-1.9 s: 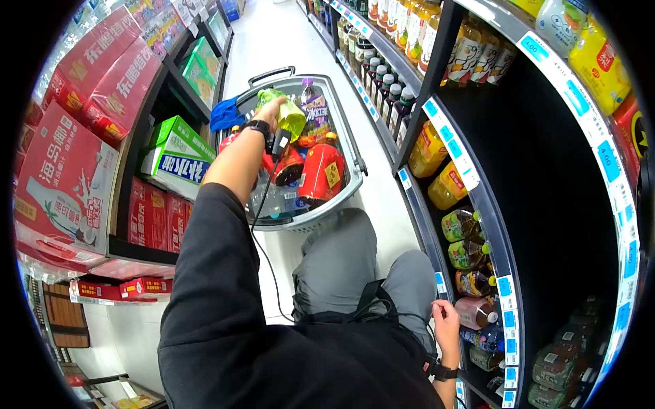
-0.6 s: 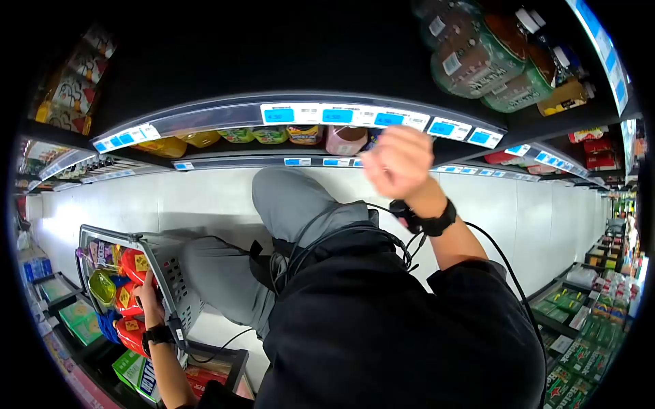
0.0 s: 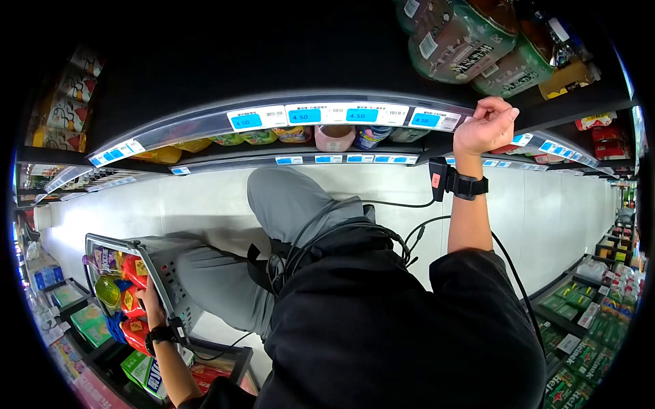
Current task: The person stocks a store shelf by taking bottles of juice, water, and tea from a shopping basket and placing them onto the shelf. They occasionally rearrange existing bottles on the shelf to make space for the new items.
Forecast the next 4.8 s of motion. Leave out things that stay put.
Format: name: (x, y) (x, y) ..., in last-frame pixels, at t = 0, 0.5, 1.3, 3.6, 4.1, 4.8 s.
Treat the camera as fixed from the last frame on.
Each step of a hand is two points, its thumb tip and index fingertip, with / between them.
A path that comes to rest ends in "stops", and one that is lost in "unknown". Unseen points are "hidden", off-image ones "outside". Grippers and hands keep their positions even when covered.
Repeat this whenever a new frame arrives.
green tea bottle with green cap: (107, 290) (107, 290) (107, 290) (107, 290) (121, 306) (146, 330)
red-label plum juice bottle: (135, 270) (136, 270) (135, 271) hidden (195, 328) (195, 328)

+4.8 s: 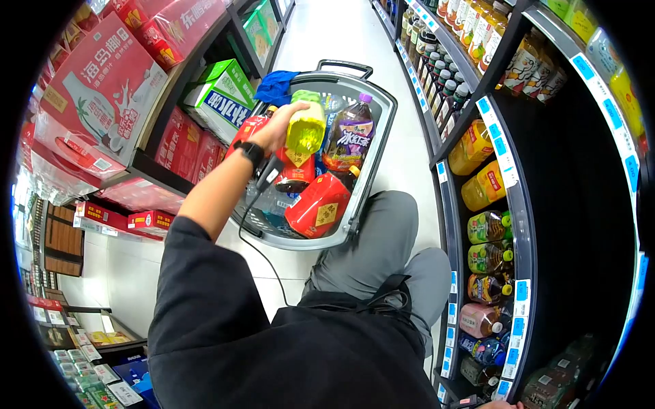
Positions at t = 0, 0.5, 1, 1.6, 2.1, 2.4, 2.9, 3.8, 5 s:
green tea bottle with green cap: (305, 127) (322, 180) (414, 250) (547, 274) (590, 290) (596, 298) (596, 309) (591, 309) (601, 325)
red-label plum juice bottle: (320, 203) (320, 203) (320, 203) (320, 203) (320, 203) (320, 203) (320, 203) (320, 203) (306, 195)
left hand: (307, 105)/(307, 108) (321, 198)/(305, 147) (395, 280)/(419, 239) outside outside (438, 383)/(415, 378) (380, 224)/(364, 232) (257, 182)/(268, 195) (304, 207)/(292, 168)
right hand: outside/(517, 403) (530, 359)/(526, 350) (426, 265)/(463, 223) (567, 262)/(573, 254) (606, 274)/(610, 277) (605, 288)/(614, 292) (609, 305)/(626, 302) (603, 309)/(610, 293) (514, 269)/(520, 258)

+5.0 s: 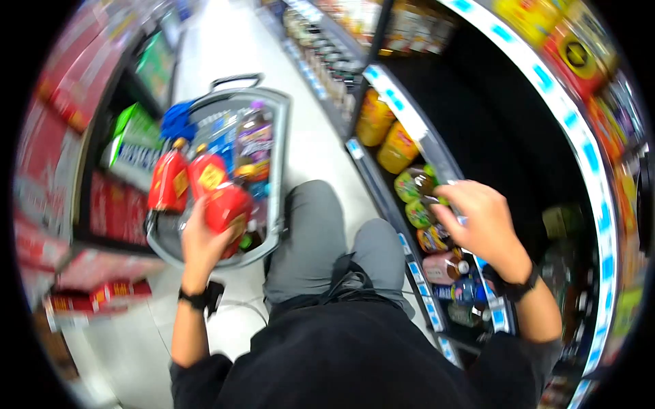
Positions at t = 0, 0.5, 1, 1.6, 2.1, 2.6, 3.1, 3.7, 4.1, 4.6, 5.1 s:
red-label plum juice bottle: (227, 213) (366, 252) (515, 204) (546, 195) (546, 194) (543, 193) (545, 187) (551, 193) (555, 198) stops
red-label plum juice bottle: (170, 180) (170, 180) (170, 180) (170, 180) (170, 180) (170, 180) (170, 180) (171, 178) (168, 178) (213, 199) (416, 236)
left hand: (230, 224)/(207, 192) (292, 264)/(266, 200) (355, 248)/(363, 207) (273, 233)/(284, 207) (279, 238)/(291, 216) (268, 244)/(278, 221) (207, 234)/(215, 211) (173, 185)/(153, 171) (176, 178)/(147, 164) (230, 227)/(177, 168) (402, 250)/(380, 184)
right hand: (443, 207)/(445, 194) (350, 281)/(357, 214) (539, 198)/(524, 195) (551, 184)/(564, 185) (548, 188)/(567, 189) (549, 192)/(550, 175) (547, 184)/(547, 172) (536, 150)/(538, 142) (497, 175)/(498, 169) (386, 247)/(385, 196) (441, 245)/(422, 213)

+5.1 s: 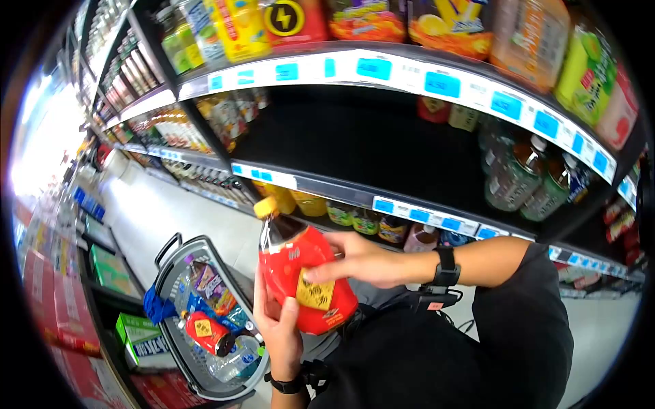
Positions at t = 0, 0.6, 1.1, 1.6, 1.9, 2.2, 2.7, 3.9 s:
red-label plum juice bottle: (304, 274) (416, 124) (431, 117) (432, 115) (429, 115) (398, 118) stops
red-label plum juice bottle: (209, 332) (209, 332) (209, 332) (209, 332) (209, 332) (209, 332) (206, 331) (291, 306)
left hand: (293, 294)/(261, 262) (236, 322)/(243, 299) (231, 322)/(240, 304) (234, 322)/(242, 302) (224, 329)/(229, 310) (184, 351)/(183, 336) (191, 324)/(180, 327) (306, 331)/(247, 314)
right hand: (310, 271)/(303, 253) (416, 111)/(422, 112) (428, 114)/(441, 100) (433, 112)/(441, 99) (434, 111)/(449, 103) (428, 146)/(423, 138) (415, 179)/(418, 168) (351, 311)/(328, 264)

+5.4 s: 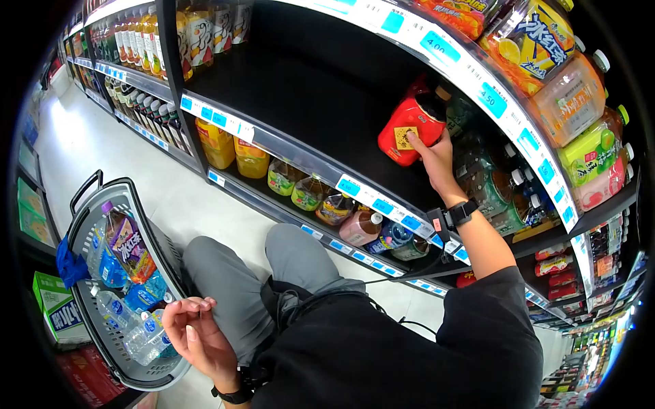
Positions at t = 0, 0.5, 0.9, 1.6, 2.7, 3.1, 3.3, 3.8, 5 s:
purple-label iced tea bottle: (128, 243) (128, 243) (128, 243) (128, 243) (125, 245) (117, 248) (104, 269) (267, 311) (363, 91)
left hand: (189, 329)/(175, 297) (183, 321)/(175, 296) (170, 328)/(161, 304) (117, 361)/(110, 347) (136, 244)/(126, 240) (125, 248)/(115, 245) (119, 280)/(100, 260) (290, 326)/(226, 287) (205, 326)/(193, 299)
right hand: (410, 131)/(422, 121) (416, 126)/(421, 124) (418, 125)/(422, 124) (419, 128)/(427, 121) (387, 188)/(392, 184) (392, 192)/(396, 188) (390, 197)/(394, 189) (310, 338)/(280, 253) (356, 83)/(372, 67)

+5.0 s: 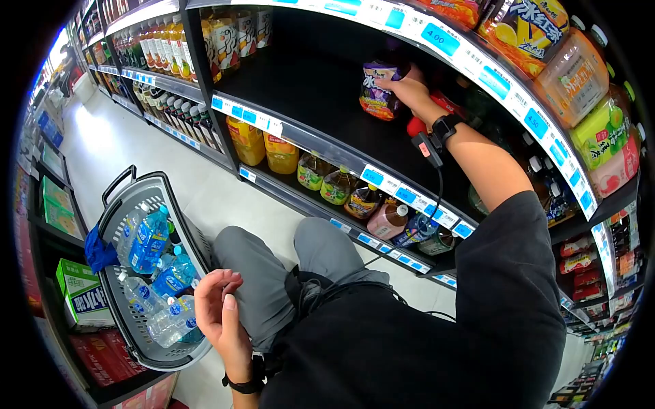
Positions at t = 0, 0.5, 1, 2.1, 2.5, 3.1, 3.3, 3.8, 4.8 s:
purple-label iced tea bottle: (383, 87) (384, 84) (392, 71) hidden hidden (410, 77) stops
left hand: (229, 294)/(220, 269) (228, 291)/(223, 269) (212, 298)/(209, 278) (161, 336)/(153, 322) (127, 361)/(123, 350) (171, 322)/(159, 303) (182, 327)/(167, 299) (169, 336)/(160, 304) (170, 335)/(161, 303)
right hand: (376, 80)/(390, 64) (392, 84)/(398, 63) (373, 89)/(369, 85) (387, 71)/(390, 67) (330, 102)/(328, 93) (336, 165)/(318, 131) (335, 164)/(319, 129) (336, 159)/(321, 127) (345, 159)/(324, 126)

